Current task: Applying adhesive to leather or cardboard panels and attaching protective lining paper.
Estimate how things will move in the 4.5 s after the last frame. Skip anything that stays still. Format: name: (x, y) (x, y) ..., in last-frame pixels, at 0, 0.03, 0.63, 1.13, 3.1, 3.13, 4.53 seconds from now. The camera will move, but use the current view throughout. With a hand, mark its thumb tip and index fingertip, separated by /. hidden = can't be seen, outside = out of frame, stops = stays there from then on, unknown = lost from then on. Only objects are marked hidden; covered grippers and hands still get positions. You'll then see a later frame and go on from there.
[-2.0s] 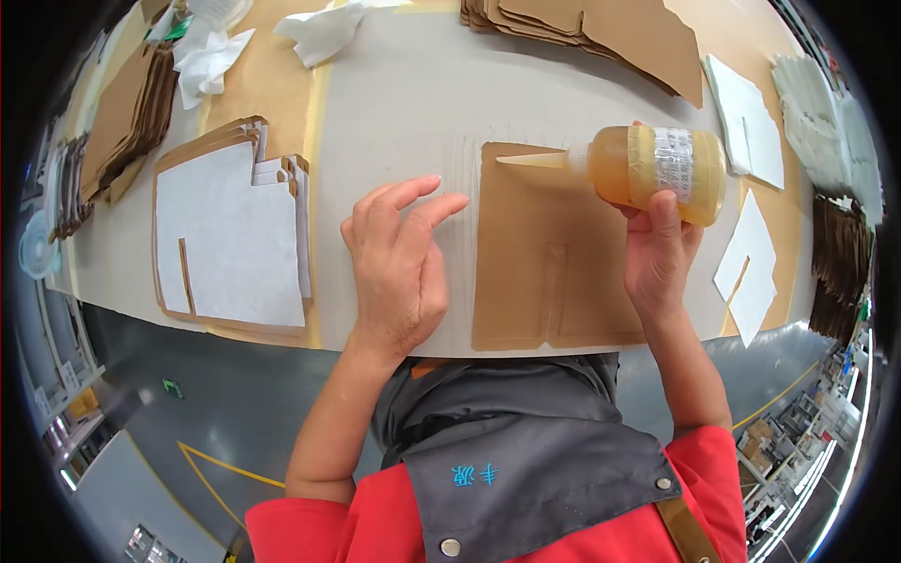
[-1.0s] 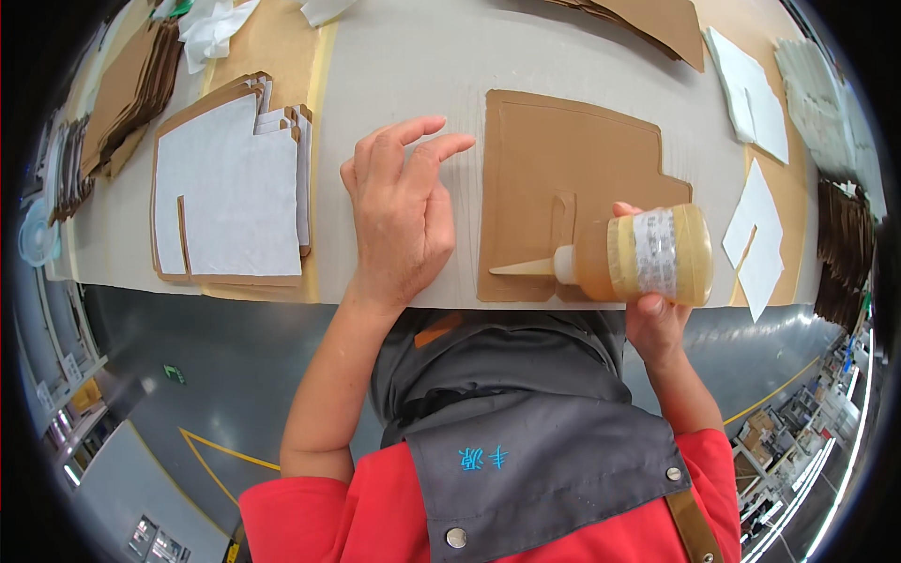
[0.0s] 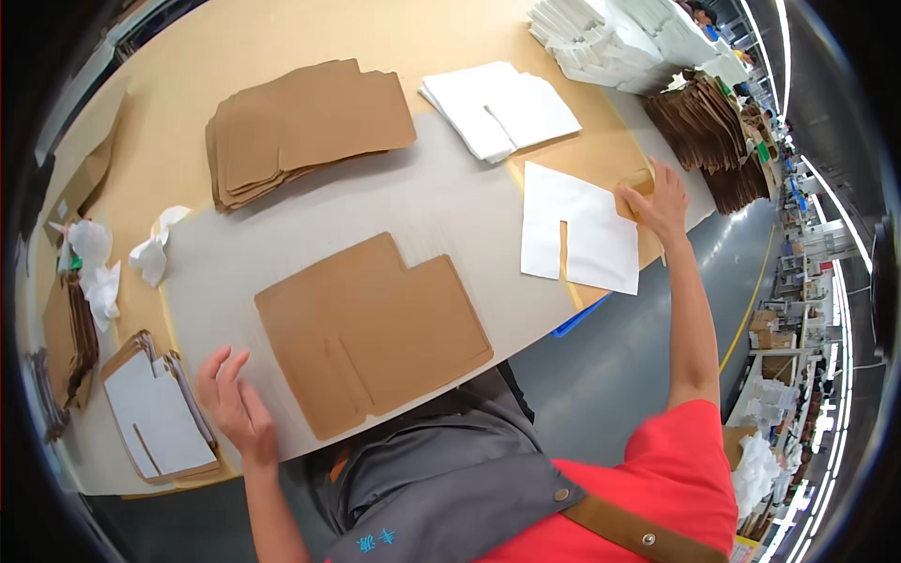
white slotted lining sheet: (580, 231) (580, 231) (570, 233) (545, 192) (373, 337) (373, 337) (385, 340)
left hand: (235, 389)/(240, 358) (234, 392)/(239, 361) (508, 226)/(498, 187) (532, 213)/(536, 195) (312, 377)/(298, 327) (312, 377)/(299, 327) (315, 370)/(307, 334)
right hand: (613, 185)/(626, 166) (605, 183)/(619, 161) (553, 186)/(564, 182) (590, 221)/(581, 173) (448, 312)/(444, 282) stops

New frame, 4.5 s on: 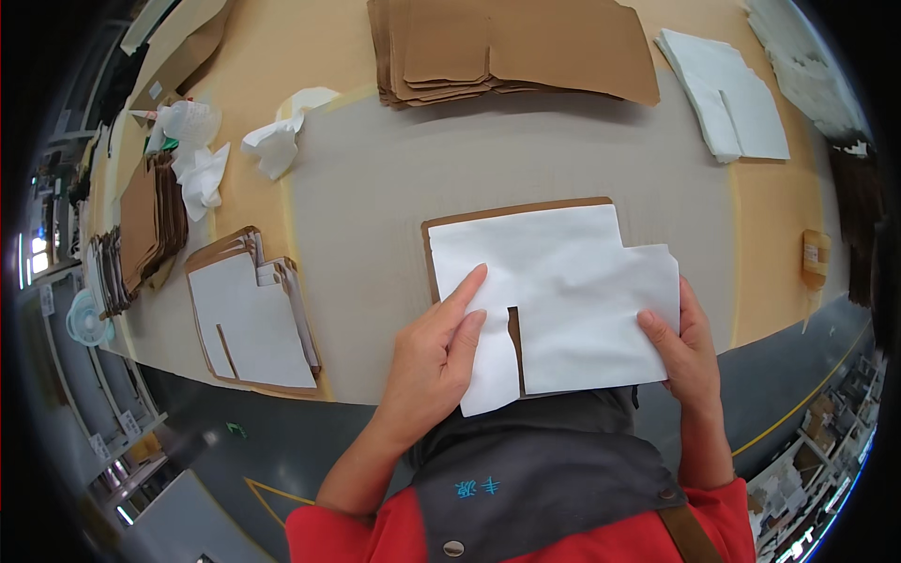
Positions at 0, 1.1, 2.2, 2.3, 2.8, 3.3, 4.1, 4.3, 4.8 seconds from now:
white slotted lining sheet: (556, 303) (552, 300) (548, 299) (548, 300) (548, 297) (532, 290) (548, 287) stops
left hand: (478, 320)/(478, 273) (476, 339)/(467, 289) (481, 378)/(447, 289) (479, 378)/(447, 288) (464, 377)/(433, 290) (561, 279)/(602, 244) (597, 310)/(635, 277) (607, 342)/(642, 317) (599, 358)/(629, 337)
right hand: (642, 312)/(644, 270) (641, 309)/(645, 267) (634, 315)/(645, 278) (634, 316)/(645, 277) (633, 319)/(648, 277) (633, 318)/(656, 264) (635, 339)/(669, 279) (638, 352)/(670, 292) (636, 370)/(669, 312)

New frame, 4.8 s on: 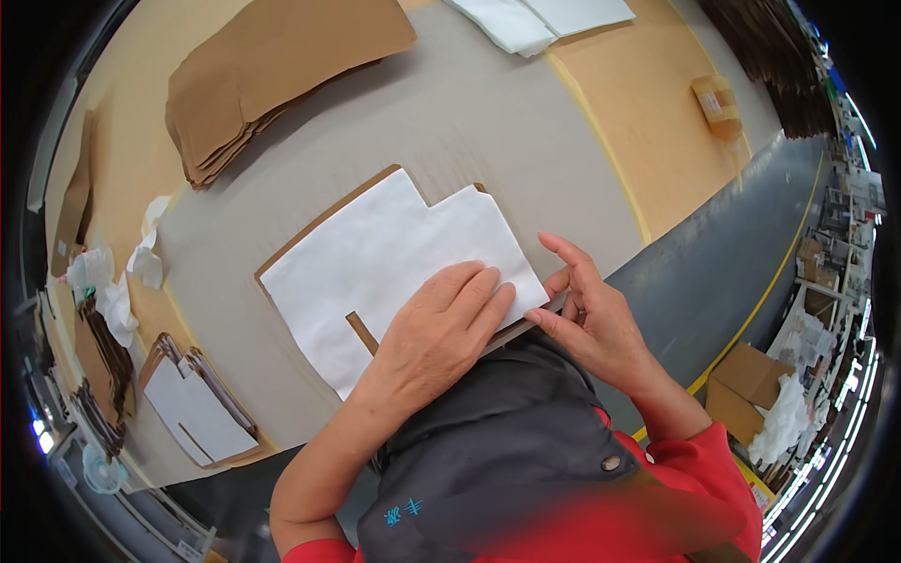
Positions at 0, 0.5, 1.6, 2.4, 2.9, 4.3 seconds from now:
left hand: (483, 321)/(503, 287) (476, 325)/(511, 302) (373, 329)/(416, 286) (355, 425)/(359, 406) (368, 419)/(369, 397) (399, 379)/(338, 330)
right hand: (535, 316)/(547, 239) (578, 305)/(564, 264) (554, 337)/(547, 319) (435, 385)/(416, 392) (434, 385)/(417, 391) (436, 347)/(414, 244)

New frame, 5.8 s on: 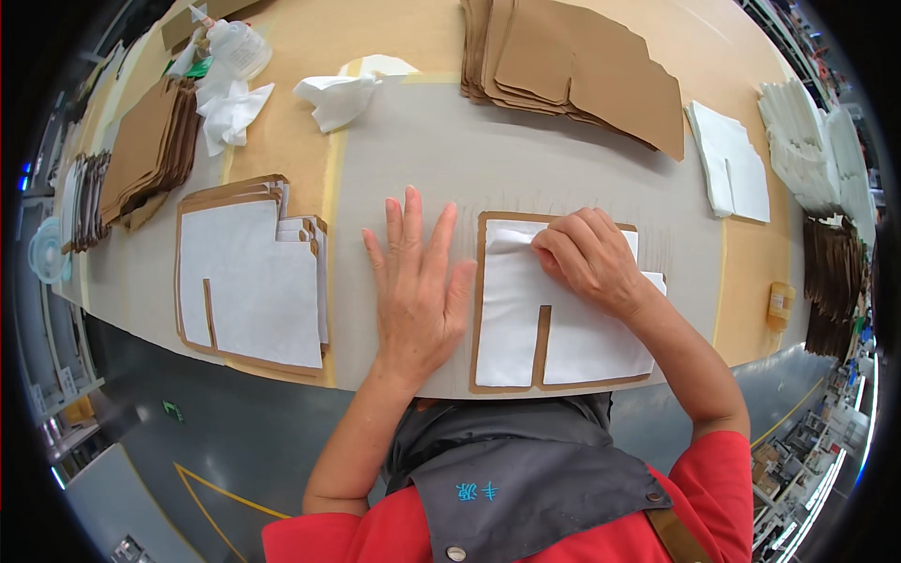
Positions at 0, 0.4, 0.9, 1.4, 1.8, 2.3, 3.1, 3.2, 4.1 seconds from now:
white slotted lining sheet: (567, 324) (567, 324) (567, 324) (567, 324) (567, 324) (567, 324) (557, 309) (557, 311) (562, 291)
white slotted paper sheet: (556, 291) (579, 264) (567, 372) (747, 335) (722, 294) stops
left hand: (464, 264)/(447, 208) (510, 284)/(526, 273) (467, 255)/(501, 243) (413, 298)/(460, 283) (411, 378)/(454, 372) (431, 390)/(471, 384) (451, 395)/(474, 383) (448, 396)/(473, 383) (455, 380)/(475, 351)
right hand: (548, 247)/(547, 241) (573, 290)/(612, 210) (601, 416)/(588, 403) (782, 289)/(777, 273) (769, 241)/(777, 215) (503, 382)/(501, 379) (514, 367)/(509, 371) (516, 365)/(515, 366) (552, 333)/(556, 326)

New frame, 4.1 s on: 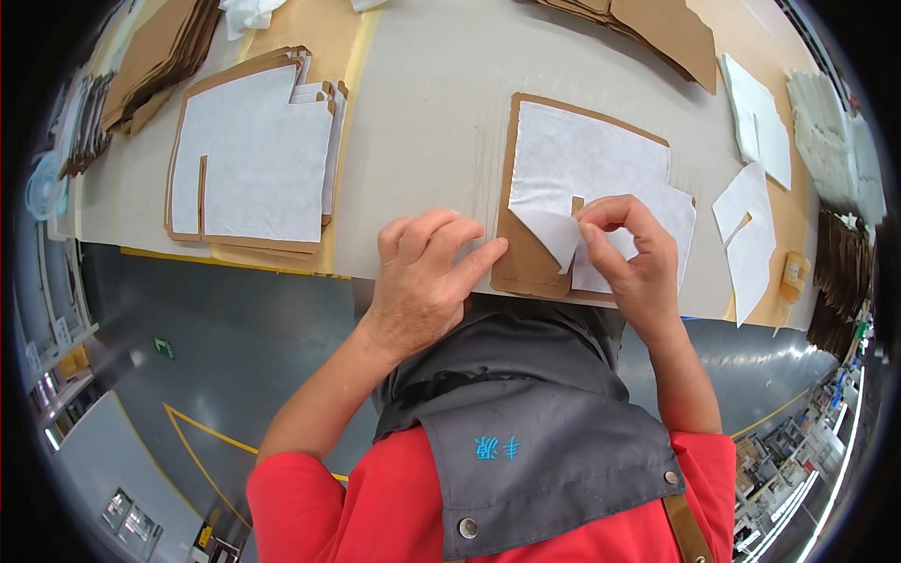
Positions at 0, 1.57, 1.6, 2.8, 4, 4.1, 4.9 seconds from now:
white slotted lining sheet: (597, 186) (598, 203) stops
left hand: (469, 279)/(497, 244) (498, 292)/(532, 271) (503, 290)/(537, 271) (512, 281)/(533, 275) (493, 293)/(517, 270) (481, 296)/(509, 268) (461, 300)/(499, 279)
right hand: (584, 229)/(588, 222) (596, 299)/(598, 277) (592, 302)/(593, 280) (560, 304)/(558, 291) (560, 283)/(561, 287) (562, 286)/(562, 290) (563, 290)/(554, 291)

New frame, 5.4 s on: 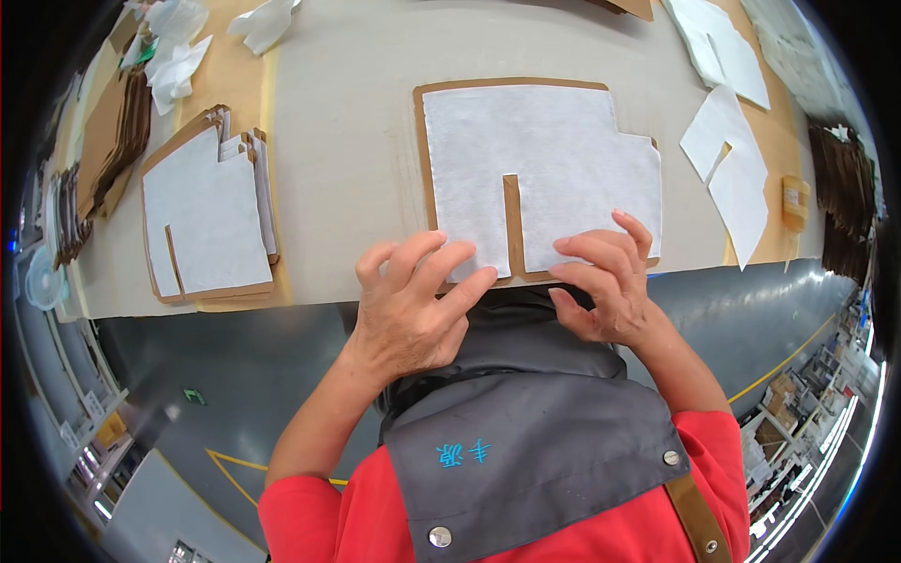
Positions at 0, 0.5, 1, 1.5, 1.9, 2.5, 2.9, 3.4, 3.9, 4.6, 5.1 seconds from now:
left hand: (441, 301)/(485, 273) (438, 306)/(483, 278) (433, 274)/(471, 233) (419, 266)/(463, 219) (425, 297)/(456, 273) (400, 303)/(445, 276) (448, 297)/(485, 270) (448, 304)/(489, 270) (473, 316)/(494, 259) (493, 147)/(487, 82) (558, 209)/(572, 137)
right hand: (561, 283)/(553, 271) (529, 307)/(508, 288) (516, 284)/(503, 245) (527, 230)/(515, 187) (521, 307)/(493, 270) (511, 314)/(481, 258) (552, 303)/(537, 241) (536, 323)/(525, 266) (536, 325)/(530, 263) (516, 186)/(517, 110) (581, 102)/(584, 72)

